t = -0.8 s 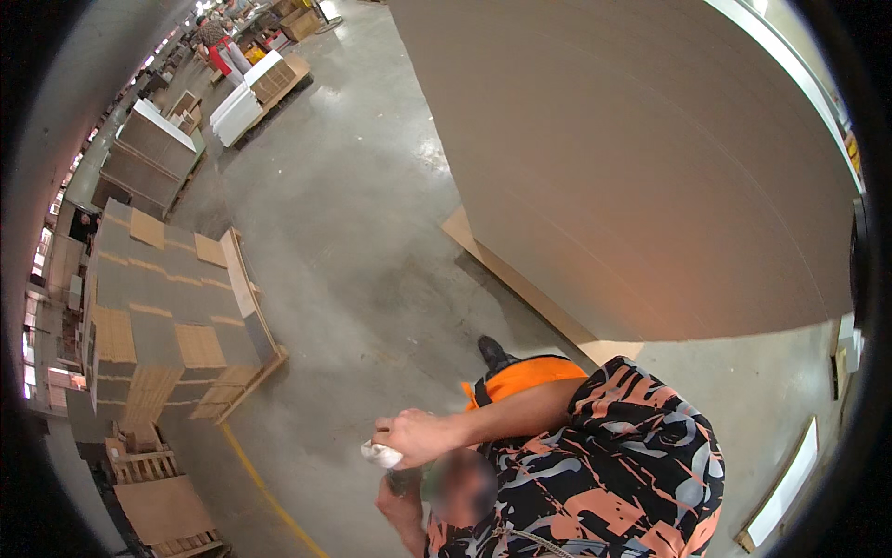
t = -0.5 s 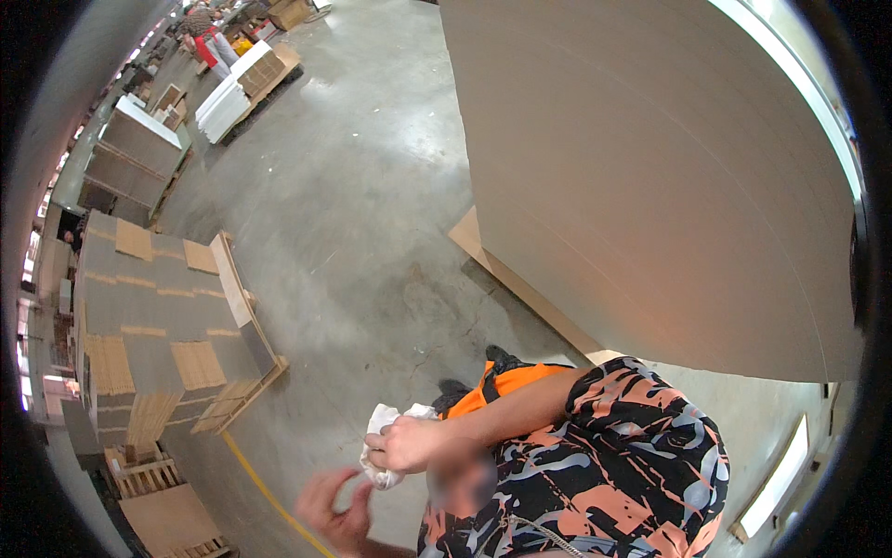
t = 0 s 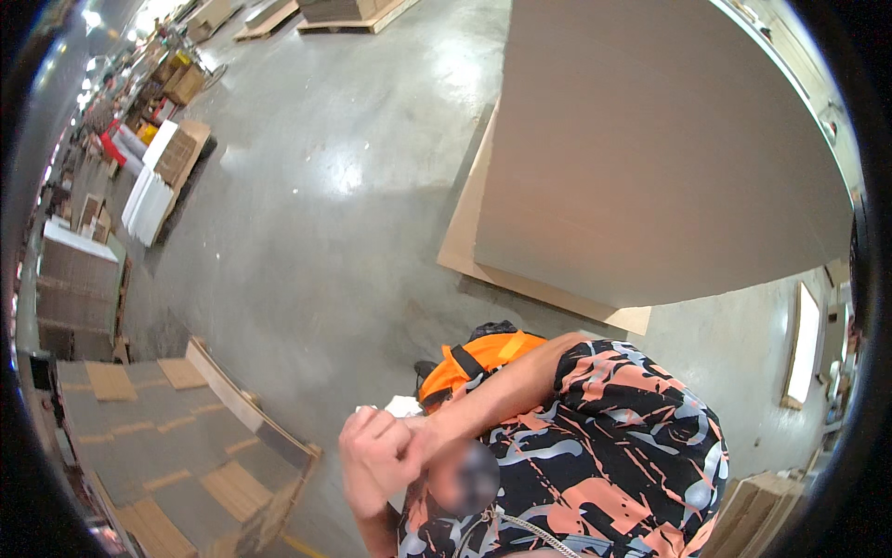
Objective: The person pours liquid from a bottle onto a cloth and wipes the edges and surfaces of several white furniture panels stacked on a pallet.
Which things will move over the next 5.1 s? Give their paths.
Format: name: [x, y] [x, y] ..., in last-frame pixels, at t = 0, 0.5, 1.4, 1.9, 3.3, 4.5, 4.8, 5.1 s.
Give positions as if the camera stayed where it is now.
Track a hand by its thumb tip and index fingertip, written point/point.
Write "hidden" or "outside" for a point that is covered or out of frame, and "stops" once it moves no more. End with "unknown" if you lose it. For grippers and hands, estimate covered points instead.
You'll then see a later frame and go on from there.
white cloth: [399, 407] [315, 325] [330, 107] [353, 40] outside outside outside outside
left hand: [424, 436]/[404, 442] [311, 332]/[294, 333] [323, 82]/[316, 76] [348, 24]/[340, 21] outside outside outside outside
right hand: [424, 503]/[414, 500] [294, 382]/[296, 375] [279, 124]/[280, 124] [318, 43]/[320, 41] outside outside outside outside

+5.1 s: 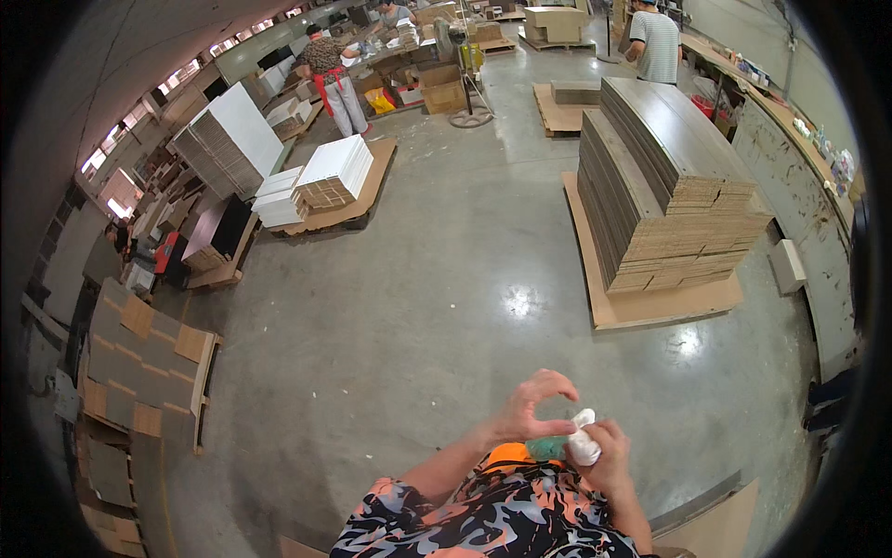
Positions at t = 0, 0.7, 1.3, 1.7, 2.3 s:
white cloth: [583, 438] [666, 342] [684, 295] [710, 319] [781, 328]
green translucent plastic bottle: [548, 449] [627, 377] [662, 329] [694, 311] hidden
left hand: [572, 434]/[577, 403] [616, 387]/[621, 356] [652, 338]/[652, 316] [678, 310]/[699, 302] [744, 337]/[750, 327]
right hand: [568, 452]/[581, 432] [646, 356]/[655, 341] [684, 315]/[690, 281] [706, 327]/[717, 313] [768, 347]/[783, 325]

